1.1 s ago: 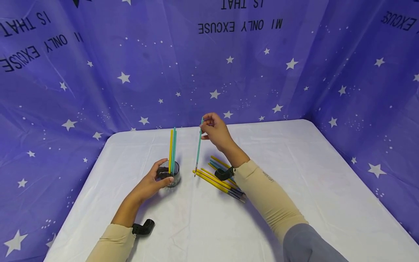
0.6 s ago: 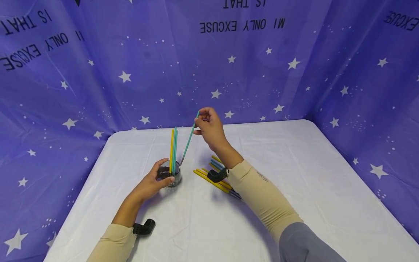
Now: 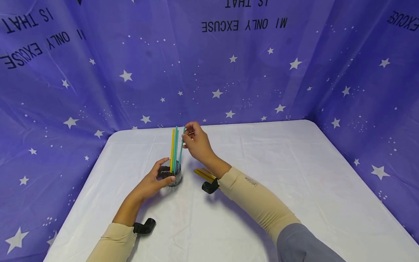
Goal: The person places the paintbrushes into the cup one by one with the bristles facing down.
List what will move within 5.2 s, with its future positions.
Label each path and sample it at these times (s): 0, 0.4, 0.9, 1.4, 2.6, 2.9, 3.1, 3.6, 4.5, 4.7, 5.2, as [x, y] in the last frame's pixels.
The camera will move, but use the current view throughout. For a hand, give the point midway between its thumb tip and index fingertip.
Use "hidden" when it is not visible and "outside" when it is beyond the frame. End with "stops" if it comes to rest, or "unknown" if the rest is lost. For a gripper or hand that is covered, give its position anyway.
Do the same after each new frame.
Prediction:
thick yellow paintbrush: [234, 169] [234, 169] [234, 169] [234, 169] [234, 169] [234, 169] [234, 168] [229, 165] [212, 155] [208, 152] [200, 144]
right hand: [183, 131] [180, 135] [181, 139] [199, 146] [214, 158] [215, 158] [214, 156] [209, 146] [203, 128] [202, 125] [199, 115]

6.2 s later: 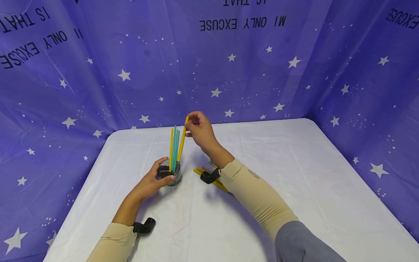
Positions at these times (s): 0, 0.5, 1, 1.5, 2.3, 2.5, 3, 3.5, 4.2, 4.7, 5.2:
teal paintbrush: [231, 173] [231, 173] [231, 173] [231, 173] [231, 173] [231, 173] [231, 174] [231, 174] [230, 170] [226, 168] [212, 162]
right hand: [185, 120] [181, 129] [183, 132] [197, 146] [210, 158] [211, 160] [212, 162] [213, 162] [211, 151] [205, 145] [201, 135]

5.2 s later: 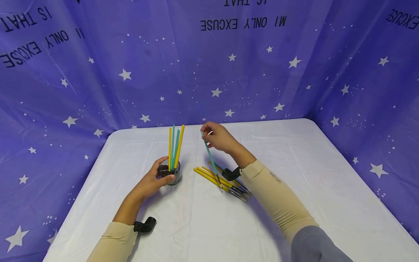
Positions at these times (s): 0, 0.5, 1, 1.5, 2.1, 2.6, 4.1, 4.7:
teal paintbrush: [212, 162] [201, 153] [192, 138] [184, 146] [180, 155] stops
right hand: [201, 135] [201, 123] [200, 113] [190, 121] [182, 131] [185, 131] [212, 160] [213, 162]

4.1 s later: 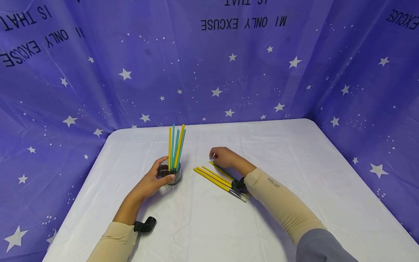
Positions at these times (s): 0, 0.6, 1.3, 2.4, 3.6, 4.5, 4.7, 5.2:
thin teal paintbrush: [228, 175] [229, 175] [229, 175] [224, 163] [195, 142] [182, 157] stops
right hand: [212, 160] [213, 162] [214, 160] [211, 139] [207, 119] [186, 136] [186, 138] [195, 143]

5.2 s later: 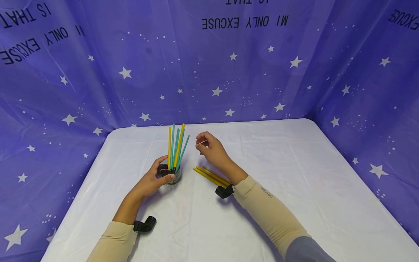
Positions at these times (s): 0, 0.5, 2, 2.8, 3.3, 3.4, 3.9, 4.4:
thin yellow paintbrush: [228, 177] [228, 177] [229, 177] [228, 167] [222, 163] [219, 162] [205, 157] [197, 145]
right hand: [195, 143] [207, 157] [212, 161] [212, 149] [208, 141] [207, 139] [204, 130] [204, 122]

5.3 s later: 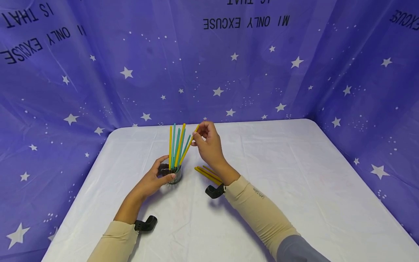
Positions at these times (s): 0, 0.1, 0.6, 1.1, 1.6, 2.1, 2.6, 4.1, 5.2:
thin yellow paintbrush: [187, 150] [186, 151] [182, 158] stops
yellow paintbrush: [223, 179] [223, 179] [223, 179] [223, 179] [223, 179] [223, 179] [223, 179] [223, 166] [205, 146]
right hand: [195, 131] [193, 132] [188, 139] [195, 139] [200, 150] [204, 164] [205, 168] [209, 143] [214, 122]

